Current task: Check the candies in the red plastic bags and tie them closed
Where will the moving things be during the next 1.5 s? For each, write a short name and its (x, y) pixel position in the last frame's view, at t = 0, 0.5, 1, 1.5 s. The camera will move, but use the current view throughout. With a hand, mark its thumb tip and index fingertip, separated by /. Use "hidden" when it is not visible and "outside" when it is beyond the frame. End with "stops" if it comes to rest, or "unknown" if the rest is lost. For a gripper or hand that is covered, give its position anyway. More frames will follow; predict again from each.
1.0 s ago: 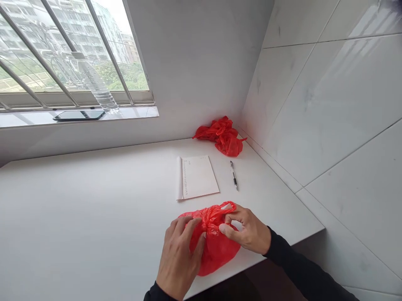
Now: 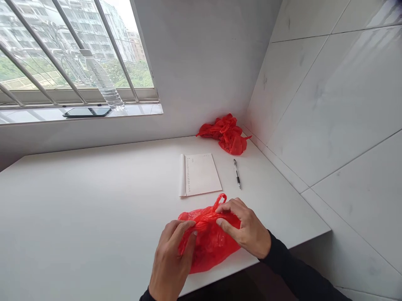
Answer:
left hand: (191, 234)/(193, 223) (186, 235)/(181, 223) (167, 236)/(162, 233) (157, 239)/(148, 228)
right hand: (222, 219)/(221, 213) (228, 216)/(226, 209) (232, 218)/(231, 207) (236, 215)/(232, 215)

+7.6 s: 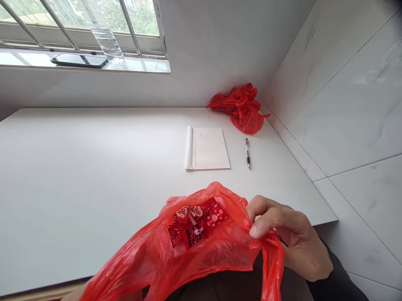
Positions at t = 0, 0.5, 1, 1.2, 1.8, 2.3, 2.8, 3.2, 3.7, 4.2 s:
red plastic bag of candies: (198, 234) (195, 235) (192, 241) (206, 237) (205, 237) (202, 224) (196, 232) (196, 218) (199, 218) (193, 210)
right hand: (260, 243)/(255, 243) (266, 244)/(260, 239) (292, 184)/(262, 189) (247, 200)/(235, 217) (208, 203)/(207, 196) (202, 234)/(194, 194) (199, 212)/(190, 209) (223, 186)/(225, 190) (208, 219)/(204, 217) (213, 206)/(207, 203)

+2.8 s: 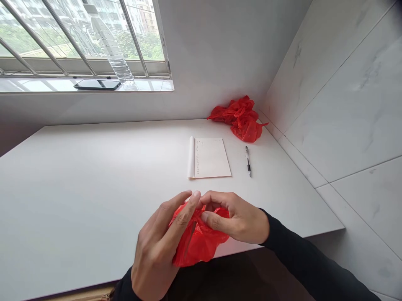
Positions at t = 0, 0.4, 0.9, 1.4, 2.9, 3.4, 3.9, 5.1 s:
red plastic bag of candies: (200, 236) (200, 224) (203, 225) (197, 217) hidden hidden hidden hidden
red plastic bag of candies: (241, 109) (241, 109) (241, 109) (241, 109) (241, 109) (241, 109) (232, 102) (193, 160)
left hand: (184, 222)/(199, 199) (169, 240)/(180, 211) (204, 238)/(206, 209) (202, 228)/(209, 206) unknown
right hand: (202, 217)/(194, 214) (225, 193)/(227, 197) (211, 226)/(207, 224) (216, 213)/(210, 211) (227, 197)/(226, 194) (234, 118)/(238, 114) (234, 95)/(232, 90) (221, 153)/(223, 156)

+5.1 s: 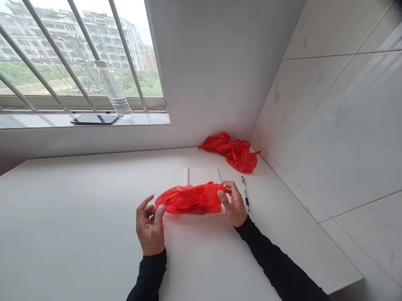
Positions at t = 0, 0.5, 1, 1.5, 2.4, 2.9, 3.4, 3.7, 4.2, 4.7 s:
red plastic bag of candies: (190, 199) (195, 211) (198, 206) (200, 208) (191, 216) (196, 214) (190, 231) (188, 234) (187, 237) (186, 240)
left hand: (163, 206)/(153, 197) (187, 203)/(189, 191) (173, 203)/(168, 207) (177, 207)/(178, 202) (186, 224)/(172, 220) (191, 239)/(177, 239) (182, 244)/(176, 239) (169, 241)/(170, 247) (166, 255)/(164, 252) (168, 251)/(170, 254)
right hand: (221, 191)/(222, 193) (196, 208)/(191, 194) (220, 188)/(214, 190) (221, 197)/(217, 196) (216, 217)/(206, 219) (215, 224)/(200, 197) (210, 222)/(200, 214) (203, 223)/(208, 218) (198, 212)/(201, 217) (199, 227)/(191, 218)

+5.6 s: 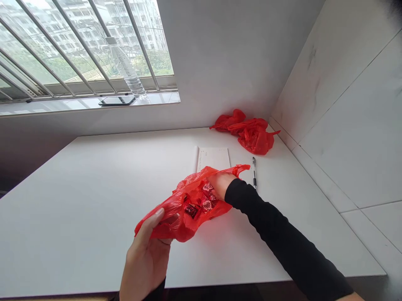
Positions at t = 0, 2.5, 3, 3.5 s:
left hand: (166, 210)/(171, 210) (162, 218)/(163, 215) (161, 217)/(162, 216) (158, 219)/(160, 217)
right hand: (215, 191)/(210, 187) (207, 196)/(202, 193) (196, 202)/(188, 197) (204, 213)/(199, 217)

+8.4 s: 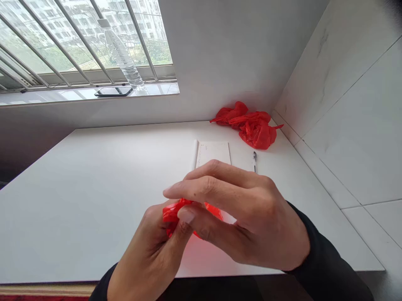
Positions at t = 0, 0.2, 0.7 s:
red plastic bag of candies: (188, 214) (192, 214) (180, 214)
left hand: (201, 208)/(193, 239) (194, 205)/(193, 232) (165, 192)/(180, 194)
right hand: (188, 209)/(167, 202) (189, 199)/(174, 192) (187, 196)/(189, 195)

